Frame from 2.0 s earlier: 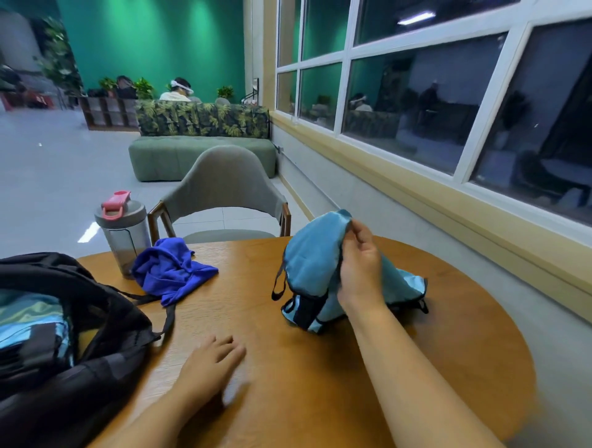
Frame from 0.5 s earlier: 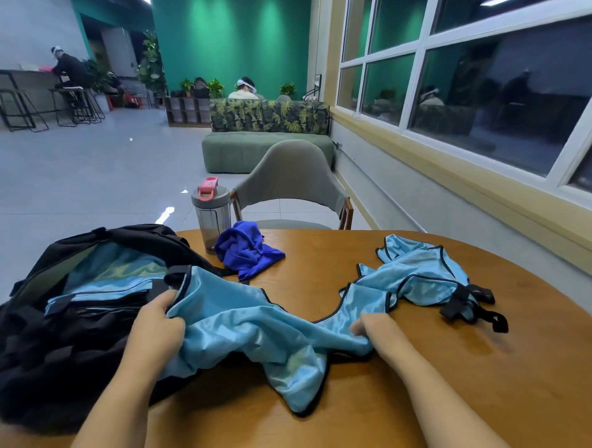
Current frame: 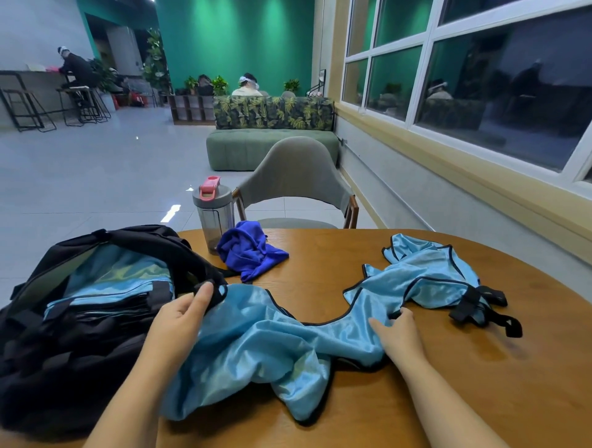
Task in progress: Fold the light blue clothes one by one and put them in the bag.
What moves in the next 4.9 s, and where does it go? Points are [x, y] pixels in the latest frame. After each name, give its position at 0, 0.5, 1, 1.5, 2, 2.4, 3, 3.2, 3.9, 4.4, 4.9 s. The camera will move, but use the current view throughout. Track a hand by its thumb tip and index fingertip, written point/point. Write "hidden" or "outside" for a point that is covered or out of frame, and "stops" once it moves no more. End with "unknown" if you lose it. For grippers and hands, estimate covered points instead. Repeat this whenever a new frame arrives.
light blue vest with black trim: [268, 346] [274, 362] [293, 345] [290, 346] [301, 362] [310, 350] [319, 338] [308, 335] [278, 329] [294, 321] [307, 314]
left hand: [219, 276]/[208, 320] [234, 331]/[245, 328] [318, 242]/[314, 222] [304, 259]/[313, 243] [341, 193]/[308, 223] [336, 200]/[326, 211] [332, 263]/[341, 256] [314, 272]/[283, 289] [305, 233]/[299, 228] [242, 221]/[229, 207] [257, 147]/[266, 128]
right hand: [368, 318]/[394, 311] [355, 319]/[361, 321] [305, 245]/[307, 208] [317, 204]/[326, 199] [350, 204]/[350, 193] [382, 212]/[360, 184] [353, 188]/[354, 193] [370, 200]/[372, 203] [298, 238]/[301, 237] [348, 255]/[355, 256] [356, 248]/[359, 239]

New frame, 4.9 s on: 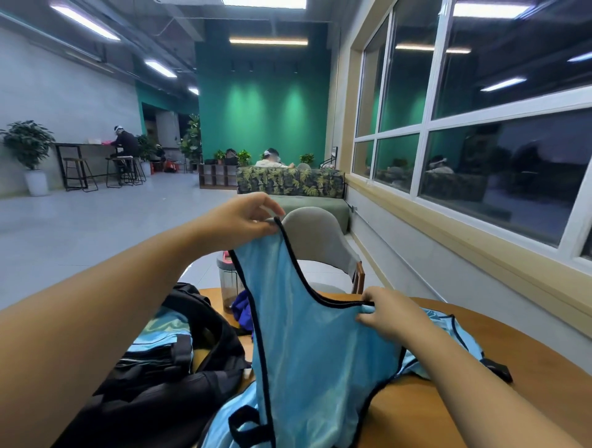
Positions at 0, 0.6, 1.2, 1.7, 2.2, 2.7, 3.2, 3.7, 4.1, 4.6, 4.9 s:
light blue vest with black trim: [310, 369] [311, 362] [314, 364] [297, 377] [290, 401] [292, 397] [291, 394] [292, 396] [301, 390] [313, 384] [320, 382]
left hand: [276, 230]/[283, 218] [298, 230]/[297, 225] [298, 258]/[325, 260] [317, 289]/[306, 288] [306, 319]/[311, 312] [305, 316]/[307, 314] [303, 310]/[289, 311] [303, 331]/[297, 324] [309, 294]/[312, 296] [321, 314]/[314, 304] [320, 346]/[314, 333]
right hand: [354, 312]/[357, 304] [310, 224]/[313, 229] [312, 234]/[314, 235] [317, 283]/[316, 272] [303, 331]/[298, 292] [314, 311]/[313, 288] [303, 318]/[294, 296] [322, 311]/[319, 301] [333, 285]/[313, 287] [332, 264]/[323, 270] [356, 242]/[347, 251]

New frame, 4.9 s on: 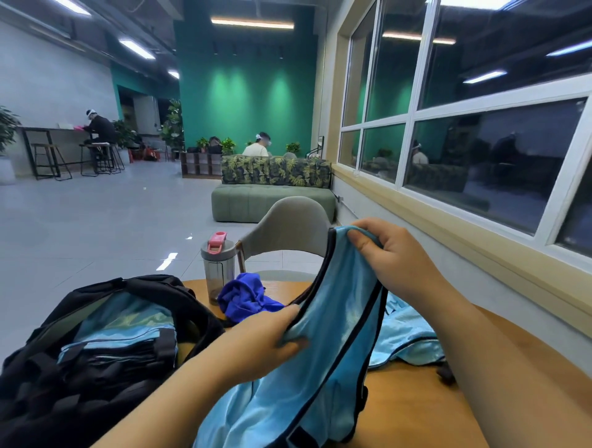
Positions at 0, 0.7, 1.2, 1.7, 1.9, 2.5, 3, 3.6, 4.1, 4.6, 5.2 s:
light blue vest with black trim: [310, 374] [296, 273] [328, 328] outside outside [314, 369] [304, 351] [300, 367] [293, 385] [295, 395] [294, 396]
left hand: [309, 337]/[304, 324] [292, 121]/[277, 127] [342, 117]/[336, 112] [356, 326]/[357, 271] [319, 348]/[312, 323] [275, 296]/[265, 295] [259, 318]/[279, 319] [259, 343]/[276, 334] [252, 343]/[271, 336] [255, 336]/[270, 334] [264, 335]/[273, 320]
right hand: [347, 230]/[338, 239] [515, 17]/[484, 56] outside/[521, 19] [528, 66]/[548, 120] [451, 153]/[480, 183] [367, 212]/[372, 225] [330, 246]/[335, 254] [316, 275]/[317, 281] [304, 359]/[305, 357] [336, 344]/[318, 332] [335, 329]/[327, 327]

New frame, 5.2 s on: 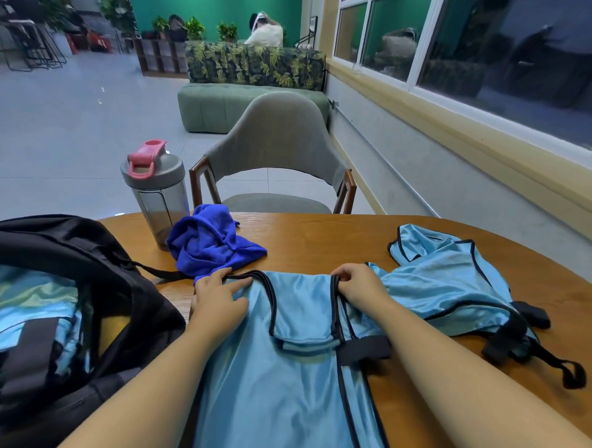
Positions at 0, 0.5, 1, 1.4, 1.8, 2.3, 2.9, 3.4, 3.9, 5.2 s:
light blue vest with black trim: [282, 374] [287, 365] [293, 367] [293, 363] [298, 381] outside outside [309, 445] [313, 447] outside
left hand: [238, 294]/[251, 271] [234, 281]/[246, 270] [319, 378]/[326, 328] [321, 354]/[329, 313] [282, 291]/[278, 241] [259, 417]/[276, 401] outside/[290, 439] outside/[304, 442] outside/[310, 422] outside
right hand: [337, 281]/[327, 280] [343, 269]/[332, 268] [300, 279]/[310, 261] [299, 253]/[315, 251] [303, 262]/[313, 257] [332, 403]/[329, 406] [371, 366]/[338, 310] [357, 321]/[342, 322] [371, 319]/[371, 308] [382, 389]/[383, 402]

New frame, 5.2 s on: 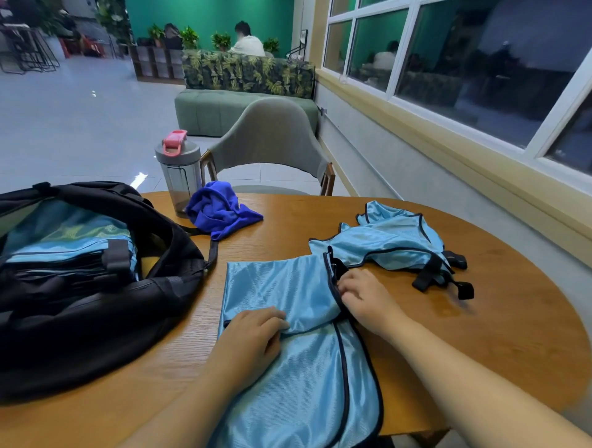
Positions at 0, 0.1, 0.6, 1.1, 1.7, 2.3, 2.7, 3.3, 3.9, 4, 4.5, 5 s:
light blue vest with black trim: [296, 351] [299, 351] [295, 354] [290, 332] [286, 357] [296, 381] [292, 374] [285, 377] [288, 383] [284, 380] [240, 335] [138, 298]
left hand: [279, 334]/[287, 331] [286, 341]/[297, 332] [299, 374]/[318, 338] [283, 319]/[296, 301] [229, 330]/[240, 314] [269, 393]/[275, 362] [258, 379]/[249, 324] [221, 347]/[225, 332] [225, 350]/[213, 327] [233, 355]/[213, 325] [184, 340]/[184, 329] [94, 250]/[57, 253]
right hand: [340, 291]/[340, 300] [328, 270]/[333, 275] [300, 279]/[306, 268] [299, 243]/[306, 242] [337, 286]/[324, 291] [316, 355]/[308, 339] [311, 336]/[323, 299] [242, 332]/[255, 313] [239, 352]/[245, 338] [238, 343]/[242, 334] [225, 277]/[218, 269] [181, 235]/[173, 229]

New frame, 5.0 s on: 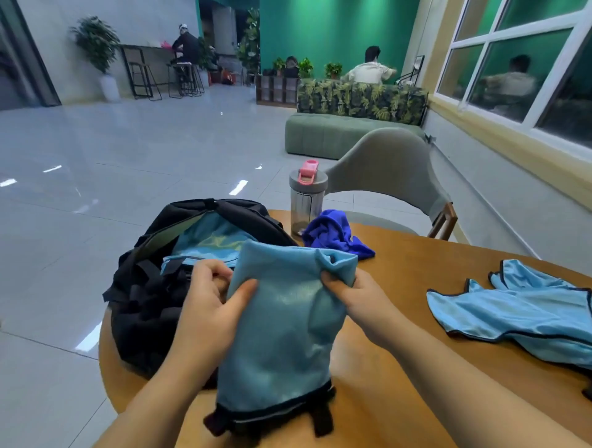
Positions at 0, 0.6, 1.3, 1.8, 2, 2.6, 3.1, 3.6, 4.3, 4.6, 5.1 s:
light blue vest with black trim: [282, 328] [222, 240] [227, 271] [221, 252] [220, 252] [224, 247] [220, 241] [221, 249] stops
left hand: [261, 276]/[235, 274] [173, 192]/[197, 185] [171, 265]/[192, 256] [173, 249]/[177, 233] [195, 227]/[184, 217] [231, 261]/[236, 241] [234, 258]/[231, 230] [238, 285]/[247, 258] [356, 377]/[373, 332] [386, 354]/[389, 315] [382, 357]/[390, 327]
right hand: [320, 270]/[312, 262] [253, 184]/[251, 187] [248, 238]/[236, 241] [237, 225]/[232, 212] [238, 229]/[232, 214] [243, 221]/[241, 220] [229, 244]/[234, 227] [258, 277]/[256, 258] [390, 331]/[380, 311] [461, 348]/[463, 320] [475, 344]/[487, 329]

